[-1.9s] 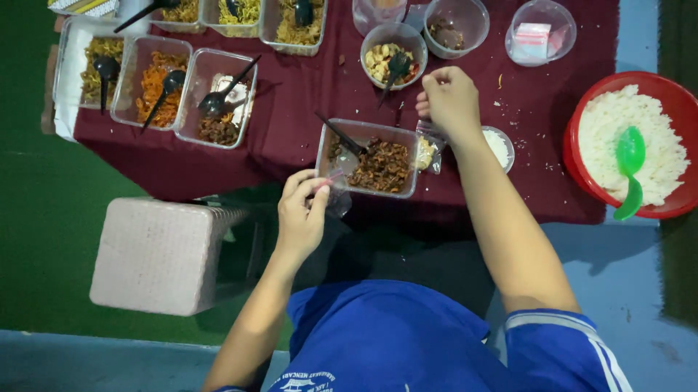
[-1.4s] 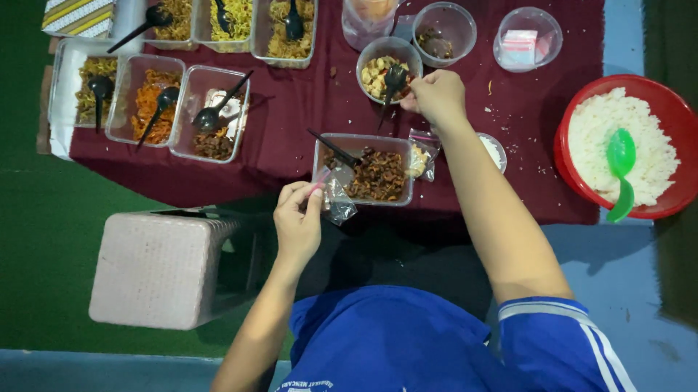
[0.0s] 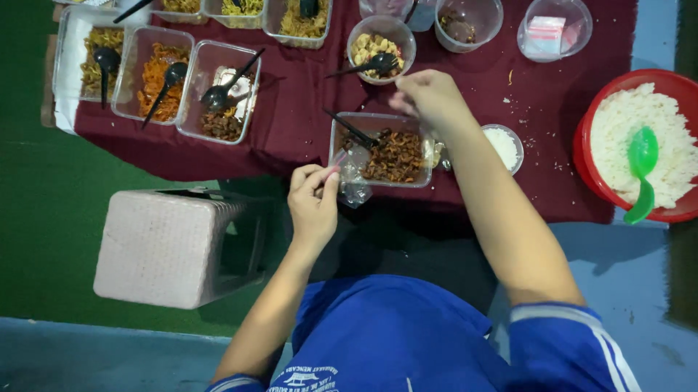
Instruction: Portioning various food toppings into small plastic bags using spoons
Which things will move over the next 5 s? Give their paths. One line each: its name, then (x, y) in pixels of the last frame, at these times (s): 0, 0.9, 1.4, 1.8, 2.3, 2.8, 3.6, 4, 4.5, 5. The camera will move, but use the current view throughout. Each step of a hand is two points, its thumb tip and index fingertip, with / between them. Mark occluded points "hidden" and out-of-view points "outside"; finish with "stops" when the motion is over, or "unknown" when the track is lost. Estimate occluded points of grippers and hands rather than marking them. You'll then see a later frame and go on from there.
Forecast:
black plastic spork: (353, 130) (353, 130) (353, 130) (353, 130) (353, 130) (353, 130) (353, 130) (339, 119) (409, 131) (427, 153)
small zip bag for brown topping: (351, 179) (382, 178) (394, 156) (407, 171) (423, 178) (429, 180) (392, 166) (323, 165) (330, 163) (351, 158)
left hand: (335, 175)/(336, 167) (370, 173)/(369, 169) (388, 176)/(389, 173) (411, 190)/(407, 189) (417, 179)/(422, 171) (412, 192)/(417, 187) (386, 170)/(385, 168) (324, 174)/(323, 171) (330, 174)/(331, 171) (349, 165)/(350, 161)
right hand: (396, 83)/(401, 84) (392, 170)/(396, 164) (390, 170)/(397, 166) (413, 177)/(415, 177) (432, 185)/(434, 181) (437, 182)/(438, 171) (396, 163)/(401, 154) (337, 131)/(337, 110) (405, 119)/(405, 109) (452, 146)/(445, 148)

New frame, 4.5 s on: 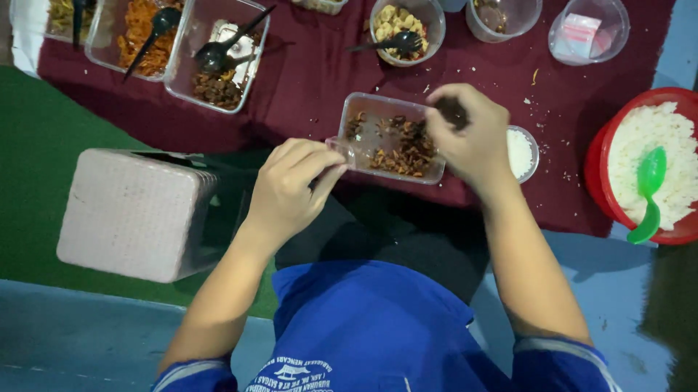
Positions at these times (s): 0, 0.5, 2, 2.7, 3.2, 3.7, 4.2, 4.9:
black plastic spork: (428, 123) (443, 149) (452, 130) (444, 127) (451, 131) (434, 138) (419, 145) (439, 132)
small zip bag for brown topping: (344, 151) (364, 147) (386, 143) (386, 144) (382, 146) (360, 144) (357, 143) (368, 137)
left hand: (342, 163)/(343, 160) (361, 154)/(364, 151) (378, 147)/(382, 148) (380, 150)/(379, 154) (371, 148)/(366, 151) (347, 146)/(346, 140) (342, 148)/(345, 140) (361, 137)/(365, 138)
right hand: (429, 110)/(430, 100) (477, 147)/(467, 148) (500, 121)/(490, 119) (475, 124)/(472, 121) (498, 127)/(493, 127) (472, 133)/(466, 133) (450, 140)/(443, 137) (485, 130)/(474, 128)

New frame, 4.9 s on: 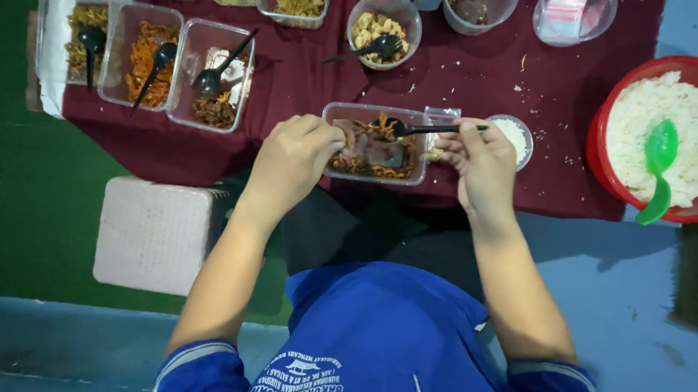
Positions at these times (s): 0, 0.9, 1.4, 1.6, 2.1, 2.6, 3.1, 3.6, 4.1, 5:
black plastic spork: (426, 128) (409, 133) (411, 136) (410, 138) (423, 151) (432, 141) (400, 150) (420, 143) (419, 129) (401, 133)
small zip bag for brown topping: (348, 140) (362, 149) (364, 149) (371, 155) (356, 136) (355, 131) (341, 145) (342, 133) (364, 147) (336, 149)
left hand: (341, 142)/(345, 142) (359, 157)/(359, 146) (362, 153)/(359, 148) (367, 157)/(364, 148) (349, 130)/(351, 127) (345, 121)/(347, 119) (331, 148)/(332, 144) (332, 131)/(333, 128) (361, 144)/(359, 146) (330, 148)/(331, 145)
right hand: (467, 122)/(456, 121) (437, 130)/(431, 124) (431, 139)/(428, 134) (433, 137)/(430, 136) (461, 142)/(454, 145) (465, 135)/(458, 137) (430, 139)/(423, 141) (459, 133)/(453, 132) (465, 123)/(460, 122) (429, 134)/(421, 131)

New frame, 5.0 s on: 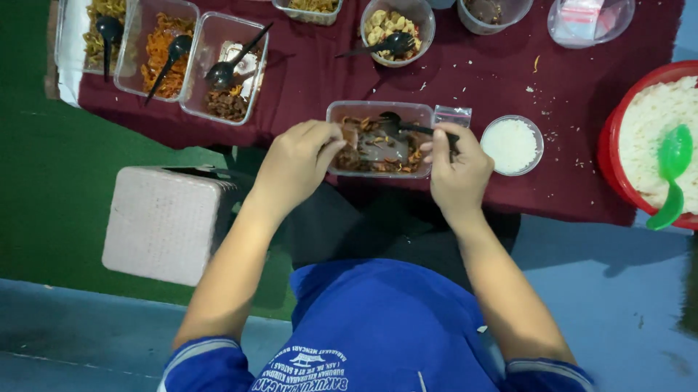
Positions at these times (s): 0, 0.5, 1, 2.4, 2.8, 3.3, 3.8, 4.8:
black plastic spork: (413, 127) (396, 129) (433, 124) (396, 141) (433, 125) (412, 126) (428, 140) (398, 147)
small zip bag for brown topping: (348, 142) (350, 146) (357, 143) (353, 137) (355, 129) (371, 138) (365, 138) (422, 130)
left hand: (342, 140)/(343, 137) (344, 146)/(344, 145) (350, 142)/(349, 142) (344, 144)/(345, 141) (346, 126)/(344, 124) (367, 131)/(362, 136) (368, 127)/(359, 127) (323, 127)/(327, 115)
right hand: (442, 130)/(434, 126) (430, 127)/(423, 125) (481, 122)/(474, 119) (426, 137)/(419, 134) (477, 127)/(472, 123) (443, 139)/(440, 134) (460, 139)/(455, 135) (427, 134)/(433, 127)

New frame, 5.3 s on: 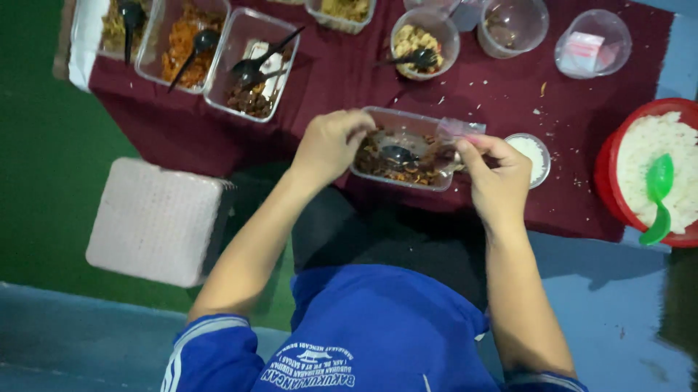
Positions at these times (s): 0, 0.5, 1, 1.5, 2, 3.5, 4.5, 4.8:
rectangular clear container of brown fried topping: (402, 149) (402, 149) (402, 149) (402, 149) (402, 149) (355, 128) (321, 88) (321, 88)
black plastic spork: (408, 157) (408, 157) (408, 157) (408, 157) (408, 157) (373, 125) (319, 76) (319, 76)
small zip bag for brown topping: (448, 148) (433, 170) (448, 185) (449, 185) (452, 197) (513, 194) (450, 169) (440, 143)
left hand: (365, 134)/(372, 122) (435, 161)/(435, 153) (446, 179)/(449, 178) (429, 166)/(420, 143) (448, 196)/(452, 188) (301, 135)/(307, 137) (317, 143)/(295, 143) (356, 171)/(343, 162)
right hand: (459, 144)/(463, 138) (439, 162)/(441, 155) (450, 176)/(454, 182) (460, 186)/(461, 187) (456, 195)/(457, 190) (528, 184)/(531, 183) (471, 155)/(461, 151) (462, 135)/(465, 112)

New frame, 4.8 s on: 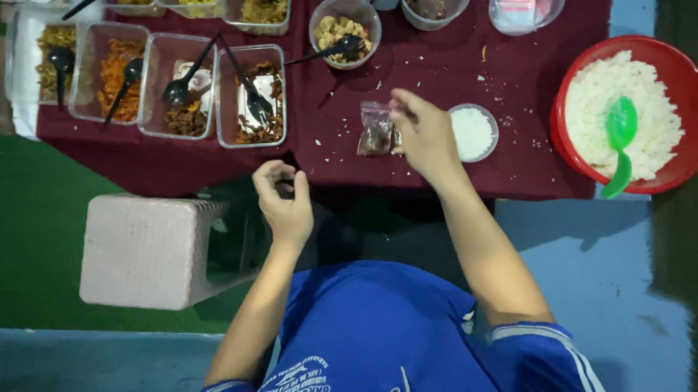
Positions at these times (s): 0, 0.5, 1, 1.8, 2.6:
small zip bag of pale yellow pieces: (399, 146) (399, 146) (399, 146) (428, 131) (417, 117)
left hand: (298, 173)/(282, 166) (392, 163)/(392, 139) (385, 128)/(383, 104) (400, 121)/(406, 104) (390, 109)/(389, 102)
right hand: (394, 117)/(394, 94) (490, 160)/(506, 154) (454, 175)/(462, 166) (461, 184)/(480, 167) (436, 149)/(503, 104)

